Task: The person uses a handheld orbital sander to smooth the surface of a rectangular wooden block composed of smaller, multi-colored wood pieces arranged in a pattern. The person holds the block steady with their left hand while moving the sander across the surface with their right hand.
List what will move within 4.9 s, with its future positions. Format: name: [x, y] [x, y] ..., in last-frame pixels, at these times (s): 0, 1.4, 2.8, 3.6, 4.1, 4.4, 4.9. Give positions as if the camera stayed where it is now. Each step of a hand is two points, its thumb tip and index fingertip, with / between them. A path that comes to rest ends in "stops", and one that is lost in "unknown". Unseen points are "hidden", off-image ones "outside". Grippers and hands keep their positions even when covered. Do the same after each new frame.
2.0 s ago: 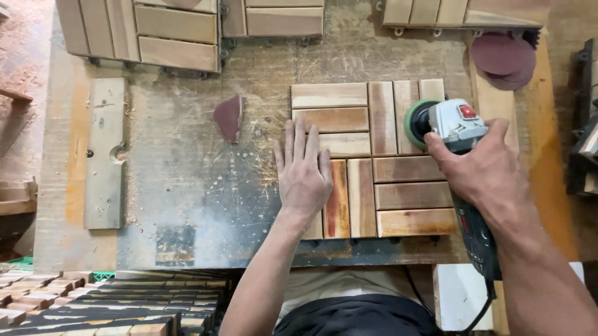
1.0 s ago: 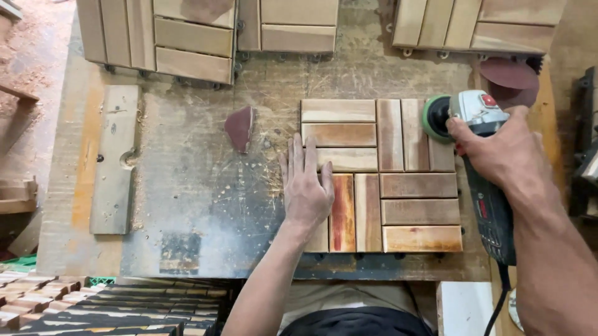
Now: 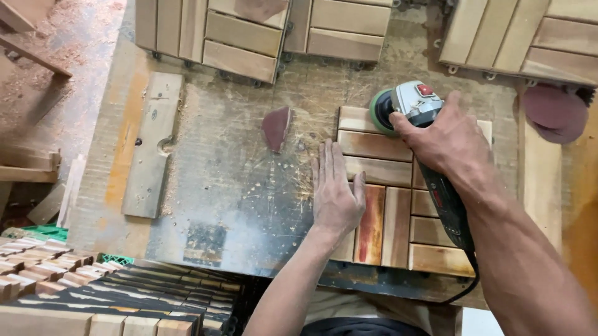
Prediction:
handheld electric sander with green pad: [420, 114] [412, 119] [520, 184] [445, 178] [407, 166] [390, 177] [378, 222]
left hand: [360, 174]/[336, 145] [354, 173]/[326, 143] [385, 165]/[372, 129] [370, 199]/[342, 172] [356, 224]/[328, 196] [341, 235]/[328, 209] [308, 248]/[299, 222]
right hand: [394, 115]/[445, 108] [385, 121]/[438, 106] [492, 178]/[545, 181] [419, 181]/[468, 174] [380, 173]/[430, 158] [363, 188]/[421, 126] [356, 240]/[397, 203]

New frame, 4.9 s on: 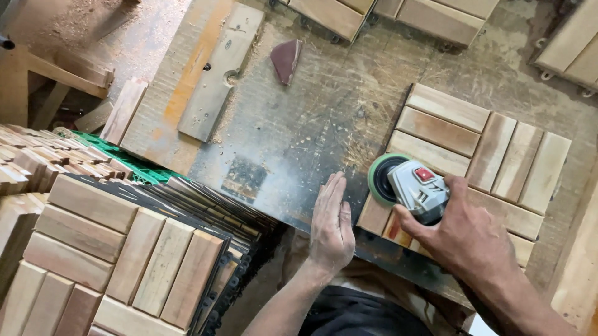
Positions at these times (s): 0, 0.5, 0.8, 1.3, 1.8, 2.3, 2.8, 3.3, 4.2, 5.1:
handheld electric sander with green pad: [423, 200] [407, 226] [409, 237] [425, 231] [450, 169] [459, 205] [445, 262] [454, 231] [476, 170] [463, 216]
left hand: [345, 205]/[343, 179] [327, 197]/[330, 171] [331, 198]/[333, 172] [348, 202]/[350, 175] [364, 201]/[360, 172] [367, 196]/[359, 166] [366, 196]/[359, 166] [371, 198]/[361, 166] [379, 202]/[371, 172] [377, 202]/[371, 173]
right hand: [397, 210]/[448, 188] [382, 242]/[430, 209] [385, 254]/[431, 223] [399, 242]/[446, 220] [421, 178]/[496, 114] [432, 217]/[481, 194] [419, 275]/[466, 248] [426, 245]/[475, 221] [442, 181]/[500, 160] [435, 228]/[486, 206]

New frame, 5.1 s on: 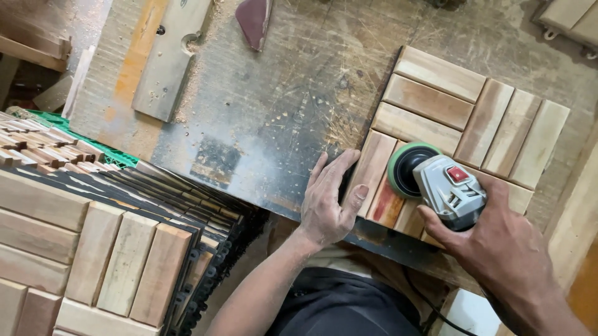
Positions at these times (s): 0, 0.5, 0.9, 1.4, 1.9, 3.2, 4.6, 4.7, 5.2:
handheld electric sander with green pad: [455, 199] [436, 230] [432, 229] [462, 178] [477, 145] [473, 229] [530, 207] [538, 221] [528, 214]
left hand: [363, 188]/[357, 154] [362, 190]/[355, 154] [361, 191]/[355, 154] [363, 190]/[355, 153] [364, 190]/[356, 154] [402, 117]/[408, 83] [399, 116]/[405, 84] [398, 119]/[405, 86] [413, 115]/[415, 81]
right hand: [425, 213]/[480, 187] [410, 249]/[462, 221] [408, 250]/[458, 215] [430, 191]/[488, 164] [443, 154]/[501, 133] [443, 243]/[501, 216] [501, 212]/[561, 200] [511, 223]/[565, 226] [508, 212]/[562, 206]

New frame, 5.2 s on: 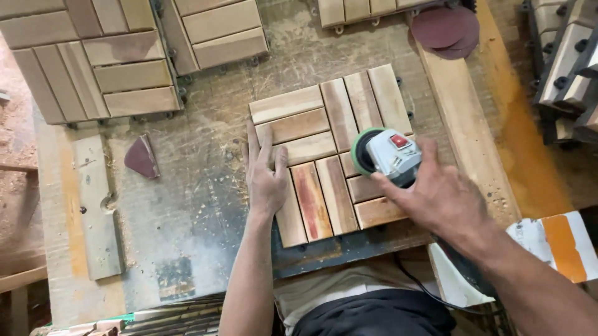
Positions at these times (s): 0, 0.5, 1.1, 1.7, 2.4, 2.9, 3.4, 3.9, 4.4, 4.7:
handheld electric sander with green pad: [398, 164] [420, 154] [428, 147] [439, 141] [403, 148] [382, 152] [405, 158] [455, 162] [417, 196] [400, 205]
right hand: [376, 175]/[422, 139] [393, 163]/[441, 137] [400, 155]/[450, 129] [407, 149]/[465, 126] [375, 160]/[427, 131] [357, 165]/[404, 136] [377, 169]/[429, 143] [425, 171]/[483, 152] [390, 207]/[442, 180] [377, 220]/[423, 187]

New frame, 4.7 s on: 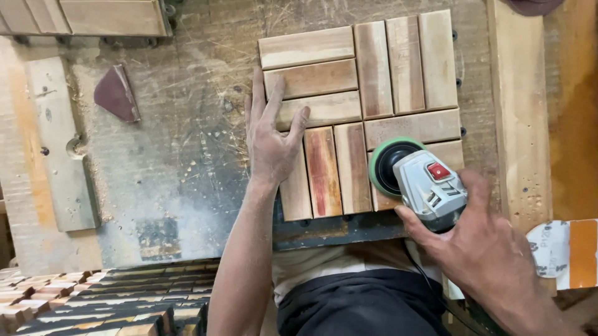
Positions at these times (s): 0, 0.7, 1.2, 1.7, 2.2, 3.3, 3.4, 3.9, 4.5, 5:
handheld electric sander with green pad: [435, 196] [480, 188] [483, 219] [431, 228] [495, 221] [484, 186] [497, 179] [491, 171] [481, 186] [489, 185]
left hand: [305, 110]/[283, 75] [305, 109]/[283, 75] [303, 110]/[282, 76] [305, 108]/[282, 73] [304, 108]/[282, 75] [378, 216]/[368, 190] [376, 207]/[369, 195] [382, 207]/[379, 211] [369, 195]/[367, 193] [360, 171]/[357, 166]
right hand: [406, 211]/[464, 177] [443, 197]/[513, 175] [441, 224]/[509, 197] [403, 244]/[460, 208] [457, 228]/[523, 210] [448, 197]/[517, 174] [459, 187]/[531, 164] [459, 183]/[524, 155] [447, 201]/[512, 164] [453, 195]/[522, 167]

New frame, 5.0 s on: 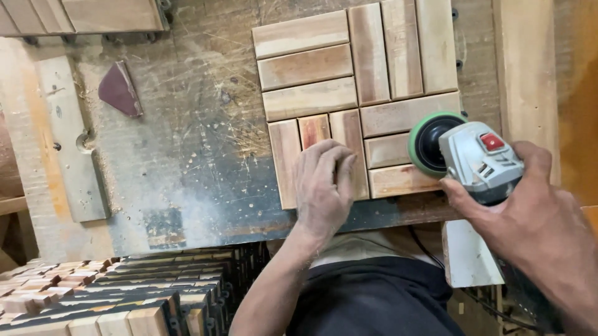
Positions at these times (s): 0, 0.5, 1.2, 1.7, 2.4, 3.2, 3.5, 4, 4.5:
handheld electric sander with green pad: [486, 169] [449, 158] [417, 138] [413, 80] outside outside outside [384, 32] [416, 113]
left hand: [352, 158]/[349, 154] [349, 185]/[329, 138] [326, 125]/[292, 86] [326, 113]/[293, 75] [324, 112]/[285, 76] [322, 115]/[281, 81] [324, 114]/[280, 79] [319, 112]/[279, 75] [304, 105]/[272, 76]
right hand: [448, 180]/[522, 149] [416, 178]/[480, 137] [387, 155]/[446, 114] [376, 93]/[442, 60] outside [316, 17]/outside outside [348, 44]/[417, 13] [391, 129]/[448, 85]

